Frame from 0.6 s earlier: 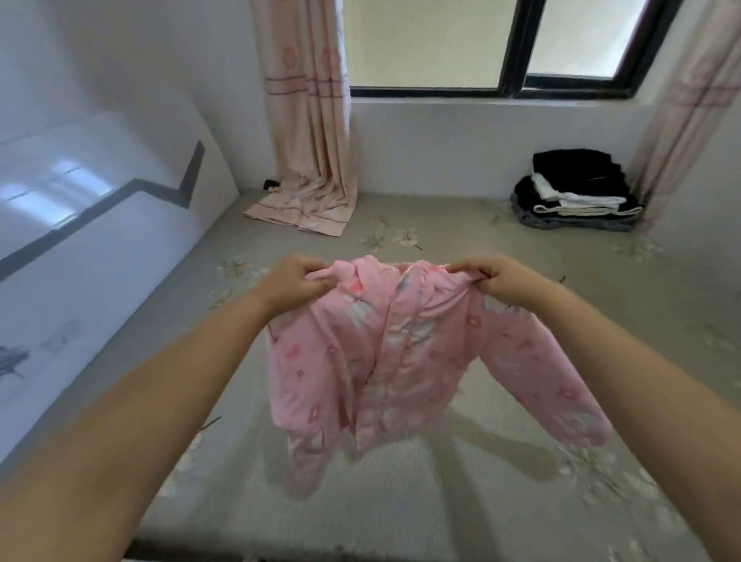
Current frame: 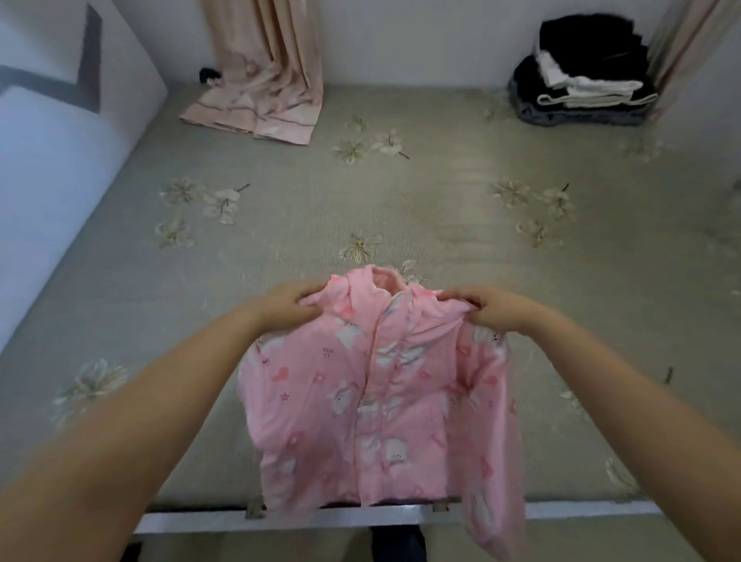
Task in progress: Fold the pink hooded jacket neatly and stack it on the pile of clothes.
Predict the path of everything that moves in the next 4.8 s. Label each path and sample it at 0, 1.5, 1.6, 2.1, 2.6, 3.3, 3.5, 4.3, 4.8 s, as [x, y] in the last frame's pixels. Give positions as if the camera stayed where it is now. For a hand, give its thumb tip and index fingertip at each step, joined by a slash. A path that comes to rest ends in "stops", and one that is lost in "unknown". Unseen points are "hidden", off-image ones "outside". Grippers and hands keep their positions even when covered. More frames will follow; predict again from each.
pink hooded jacket: [376, 394] [380, 366] [382, 371] [388, 366] [379, 370] [377, 354] [382, 364] [371, 356] [380, 364]
left hand: [332, 309]/[334, 277] [347, 417]/[337, 391] [344, 429]/[336, 404] [381, 409]/[384, 387] [263, 351]/[258, 358] [358, 340]/[360, 318] [350, 367]/[351, 334] [357, 306]/[347, 295] [369, 367]/[361, 371]
right hand: [466, 313]/[434, 296] [462, 417]/[457, 395] [463, 421]/[467, 400] [485, 345]/[490, 346] [402, 377]/[409, 372] [421, 291]/[426, 292] [411, 256]/[426, 259] [412, 333]/[400, 337] [402, 296]/[400, 295]

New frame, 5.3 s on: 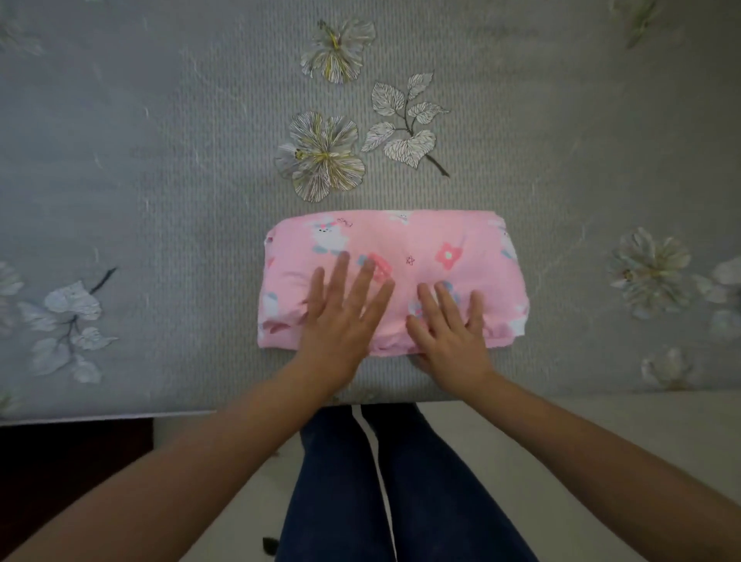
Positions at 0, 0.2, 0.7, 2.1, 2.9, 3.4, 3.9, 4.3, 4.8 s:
pink hooded jacket: [394, 282] [390, 282] [390, 281] hidden hidden hidden hidden hidden outside
left hand: [374, 319]/[384, 275] [343, 383]/[361, 279] [316, 371]/[355, 289] unknown
right hand: [429, 344]/[421, 315] [428, 345]/[410, 297] [415, 302]/[404, 293] unknown

